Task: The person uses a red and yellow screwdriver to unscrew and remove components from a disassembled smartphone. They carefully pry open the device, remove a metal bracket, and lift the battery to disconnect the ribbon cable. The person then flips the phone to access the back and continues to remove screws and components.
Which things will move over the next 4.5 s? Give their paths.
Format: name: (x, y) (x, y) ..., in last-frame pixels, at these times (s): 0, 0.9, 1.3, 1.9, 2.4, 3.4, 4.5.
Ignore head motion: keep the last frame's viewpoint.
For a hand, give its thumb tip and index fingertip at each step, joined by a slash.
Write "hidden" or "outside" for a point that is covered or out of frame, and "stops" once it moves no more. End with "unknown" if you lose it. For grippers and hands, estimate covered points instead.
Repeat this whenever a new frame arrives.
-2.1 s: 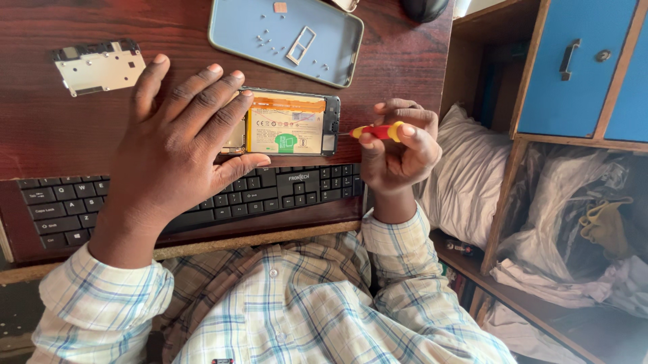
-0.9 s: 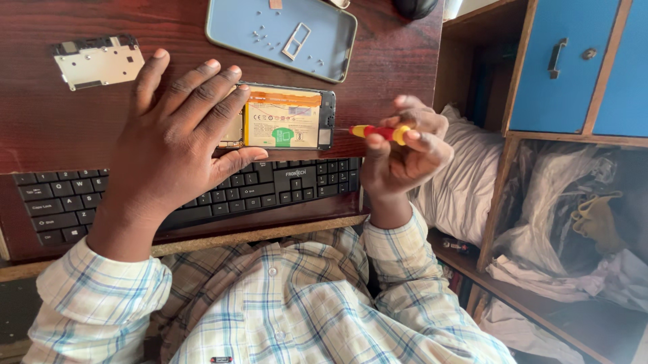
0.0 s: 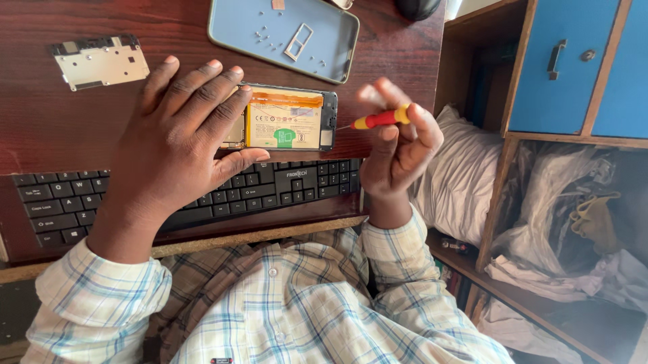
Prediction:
red and yellow screwdriver: (380, 119) (376, 132) (378, 129) (381, 128) (389, 124) (394, 120) (377, 139)
right hand: (386, 127)/(412, 102) (366, 157)/(405, 135) (387, 140)/(414, 118) (378, 136)/(415, 119) (388, 133)/(428, 115) (394, 128)/(436, 107) (373, 146)/(409, 134)

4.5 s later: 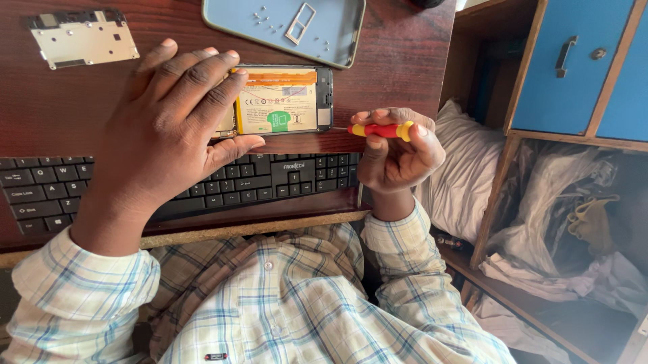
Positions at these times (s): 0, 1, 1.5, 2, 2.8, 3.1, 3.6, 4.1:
opened smartphone: (257, 101) (264, 106) (270, 122) (267, 61) (264, 58) (263, 59) (267, 55) (268, 55)
red and yellow screwdriver: (379, 130) (401, 117) (412, 113) (416, 106) (384, 85) (391, 84) (400, 89) (380, 81)
black phone speaker bracket: (324, 98) (325, 100) (337, 117) hidden hidden hidden hidden hidden
left hand: (263, 146)/(238, 74) (246, 161)/(262, 85) (241, 141)/(257, 101) (255, 69)/(239, 100) (240, 66)/(244, 108) (240, 66)/(246, 106) (234, 68)/(254, 97) (241, 71)/(241, 112)
right hand: (374, 138)/(413, 126) (405, 128)/(453, 99) (417, 126)/(464, 100) (421, 109)/(455, 73) (372, 44)/(368, 26) (377, 33)/(377, 18) (372, 53)/(381, 42) (366, 39)/(368, 28)

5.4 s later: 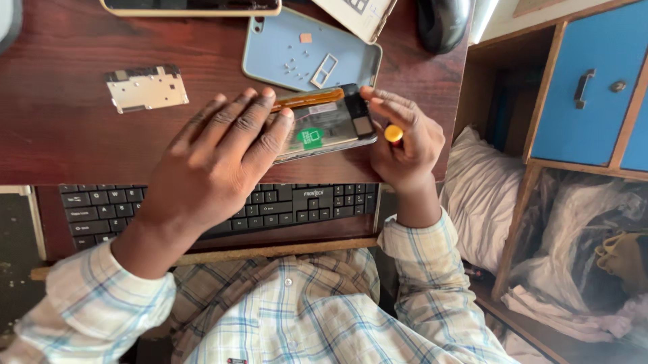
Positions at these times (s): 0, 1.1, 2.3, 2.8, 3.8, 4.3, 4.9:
opened smartphone: (306, 125) (280, 127) (271, 124) stops
red and yellow screwdriver: (394, 134) (426, 164) (375, 165) (371, 172) (373, 161) (369, 159) (372, 148)
black phone speaker bracket: (358, 112) (331, 126) stops
left hand: (275, 144)/(286, 111) (276, 170)/(281, 132) (327, 176)/(311, 139) (331, 173)/(312, 142) (331, 172)/(313, 146) (324, 165)/(318, 138) (309, 161)/(312, 136)
right hand: (370, 109)/(377, 97) (440, 169)/(421, 126) (365, 178)/(405, 165) (347, 192)/(395, 173) (379, 170)/(400, 147) (371, 175)/(396, 156) (369, 154)/(392, 132)

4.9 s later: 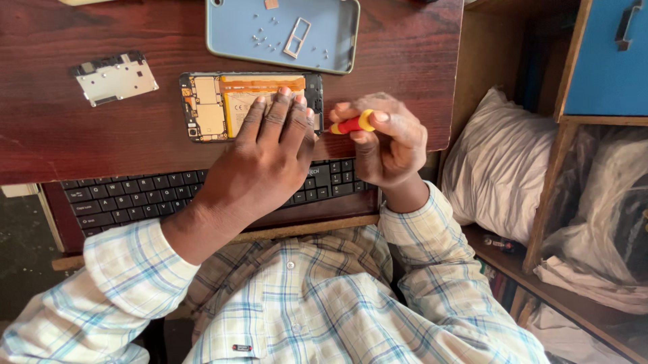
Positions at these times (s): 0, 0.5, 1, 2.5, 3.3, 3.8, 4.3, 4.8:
opened smartphone: (252, 106) (253, 108) (254, 107) (257, 107) (264, 106) (273, 102) (264, 93) (263, 110)
red and yellow screwdriver: (350, 124) (341, 134) (361, 121) (386, 85) (384, 82) (398, 81) (407, 107) (383, 138)
left hand: (298, 142)/(299, 116) (305, 146)/(307, 111) (306, 145)/(310, 115) (323, 139)/(311, 112) (325, 138)/(315, 111) (341, 152)/(326, 115) (314, 145)/(309, 82) (306, 163)/(304, 123)
right hand: (350, 130)/(367, 104) (323, 169)/(354, 131) (353, 139)/(392, 104) (370, 94)/(420, 63) (366, 90)/(417, 56) (379, 86)/(434, 63) (392, 111)/(433, 96) (383, 148)/(393, 126)

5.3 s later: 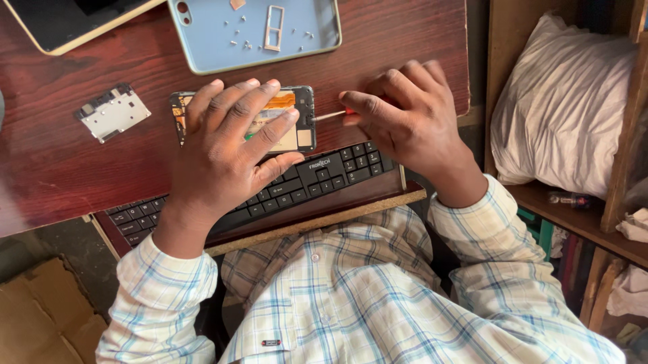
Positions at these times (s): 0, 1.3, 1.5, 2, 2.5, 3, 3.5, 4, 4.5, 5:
red and yellow screwdriver: (352, 111) (357, 106) (358, 106) (357, 105) (357, 108) (342, 113) (345, 132) stops
black phone speaker bracket: (305, 118) (305, 118) (305, 118) (305, 118) (305, 118) (305, 118) (305, 118) (297, 133) (301, 128) (305, 126)
left hand: (302, 161)/(293, 115) (305, 163)/(295, 112) (305, 165)/(295, 113) (305, 165)/(296, 113) (303, 163)/(295, 111) (309, 165)/(295, 105) (308, 185)/(291, 118) (279, 182)/(257, 130) (267, 183)/(256, 175) (260, 175)/(254, 167)
right hand: (344, 119)/(343, 96) (352, 114)/(328, 103) (353, 117)/(328, 104) (354, 118)/(327, 103) (338, 120)/(322, 104) (337, 122)/(322, 108) (321, 171)/(320, 92) (315, 169)/(317, 89) stops

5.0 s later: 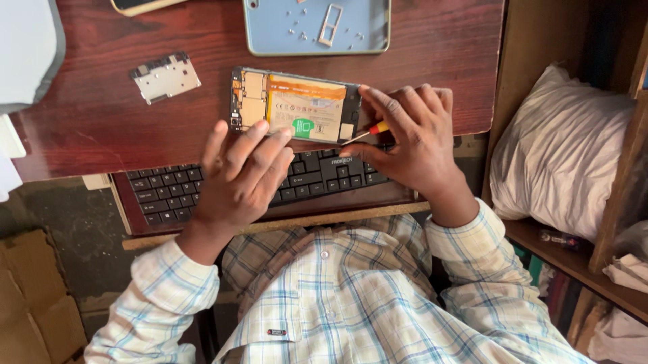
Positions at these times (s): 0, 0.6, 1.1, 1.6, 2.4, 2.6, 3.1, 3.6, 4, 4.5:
opened smartphone: (295, 105) (297, 112) (296, 112) (293, 110) (290, 109) (289, 107) (289, 109) (291, 108) (283, 108) (282, 107)
red and yellow screwdriver: (379, 128) (397, 137) (376, 128) (363, 112) (455, 112) (434, 98) (500, 107) (425, 131) (400, 128) (422, 122)
black phone speaker bracket: (350, 114) (348, 118) (348, 118) (345, 115) (413, 75) (405, 56) (399, 40) stops
left hand: (292, 156)/(287, 148) (284, 27)/(284, 26) (324, 163)/(312, 93) (323, 156)/(308, 88) (323, 157)/(305, 85) (324, 158)/(302, 85) (299, 123)/(270, 79) (316, 152)/(296, 82) (311, 151)/(291, 78) (311, 148)/(286, 74)
right hand: (342, 157)/(366, 84) (351, 147)/(370, 92) (338, 163)/(357, 85) (338, 159)/(357, 84) (422, 88)/(436, 81) (414, 66)/(409, 64) (492, 49)/(488, 34) (393, 122)/(355, 99) (365, 129)/(336, 98) (401, 100)/(369, 96)

